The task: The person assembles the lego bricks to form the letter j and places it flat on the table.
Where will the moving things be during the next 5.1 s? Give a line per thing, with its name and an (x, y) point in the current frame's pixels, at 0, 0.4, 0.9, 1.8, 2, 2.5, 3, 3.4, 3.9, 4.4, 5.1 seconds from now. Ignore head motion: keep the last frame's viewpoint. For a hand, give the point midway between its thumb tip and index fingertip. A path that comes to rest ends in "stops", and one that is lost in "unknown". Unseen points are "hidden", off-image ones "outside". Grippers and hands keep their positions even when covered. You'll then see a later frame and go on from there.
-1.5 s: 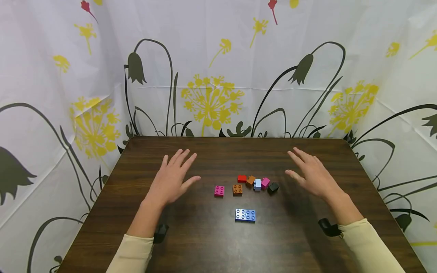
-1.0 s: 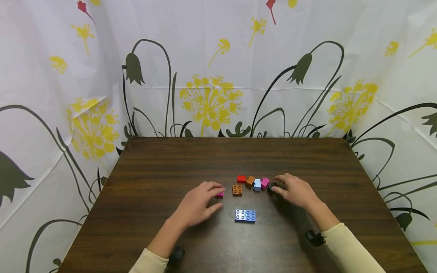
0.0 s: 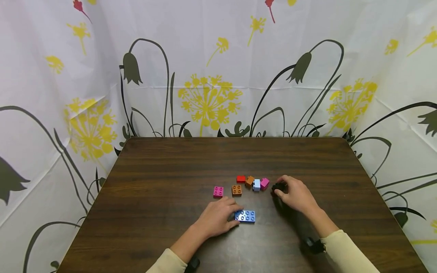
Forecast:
black square brick: (278, 188) (272, 192) (258, 209) (255, 214) stops
pink square brick: (218, 192) (218, 192) (218, 192) (218, 192) (218, 192) (218, 192) (218, 192) (218, 193) (228, 202) (234, 210) (235, 213)
left hand: (233, 214) (234, 213) (234, 213) (234, 213) (234, 213) (233, 211) (214, 189) (213, 192) (222, 201) (230, 209) (231, 211)
right hand: (266, 186) (262, 193) (248, 207) (244, 212) stops

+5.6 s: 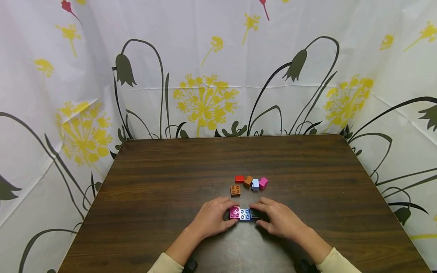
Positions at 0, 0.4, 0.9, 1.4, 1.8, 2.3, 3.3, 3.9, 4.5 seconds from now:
pink square brick: (264, 183) (264, 183) (262, 183) (264, 183) (271, 182) (266, 196) (256, 210) stops
right hand: (244, 212) (254, 187) (252, 182) (254, 182) (260, 181) (256, 199) (247, 213) stops

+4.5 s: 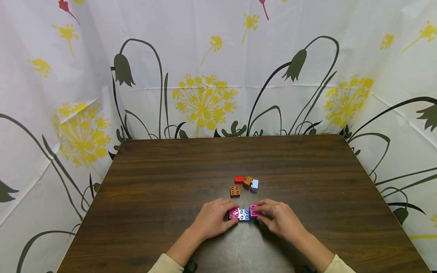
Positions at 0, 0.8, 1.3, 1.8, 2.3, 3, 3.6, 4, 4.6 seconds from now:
light blue square brick: (254, 185) (254, 185) (254, 185) (255, 185) (258, 185) (259, 190) (256, 208) stops
right hand: (246, 213) (244, 212) (249, 186) (245, 186) (248, 184) (251, 192) (248, 210) stops

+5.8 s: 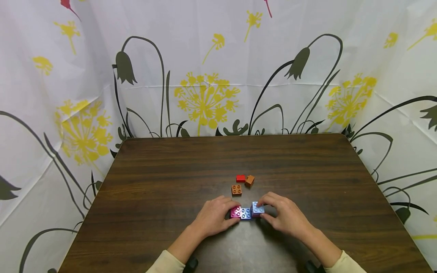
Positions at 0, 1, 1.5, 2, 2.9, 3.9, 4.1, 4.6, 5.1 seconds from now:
orange-brown square brick: (250, 180) (250, 180) (249, 180) (251, 180) (261, 184) (259, 204) stops
right hand: (249, 211) (245, 181) (239, 180) (240, 180) (251, 184) (250, 206) stops

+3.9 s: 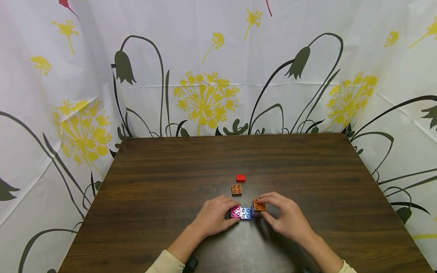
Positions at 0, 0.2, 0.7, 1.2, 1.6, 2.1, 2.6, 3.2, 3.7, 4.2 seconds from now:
orange-brown square brick: (236, 190) (236, 190) (236, 190) (236, 190) (236, 190) (236, 190) (236, 190) (236, 190) (239, 190) (246, 187)
right hand: (250, 206) (250, 207) (250, 207) (250, 207) (250, 208) (253, 192) (238, 189) (230, 190) (231, 191) (238, 186)

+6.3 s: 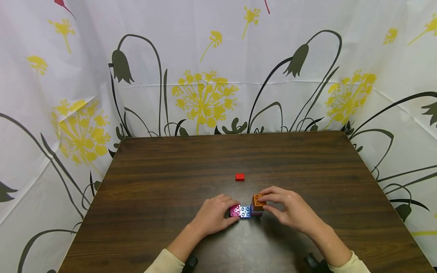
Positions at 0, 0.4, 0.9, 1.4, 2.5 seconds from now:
long blue 2x4 brick: (245, 212) (245, 212) (245, 212) (245, 212) (237, 222)
pink square brick: (235, 211) (235, 211) (235, 211) (235, 211) (226, 215)
orange-brown square brick: (257, 209) (258, 209) (258, 208) (258, 209) (245, 194)
orange-brown square brick: (259, 200) (259, 200) (260, 201) (260, 200) (245, 187)
left hand: (232, 211) (232, 211) (232, 211) (230, 210) (219, 214)
right hand: (251, 204) (250, 205) (251, 205) (251, 206) (238, 184)

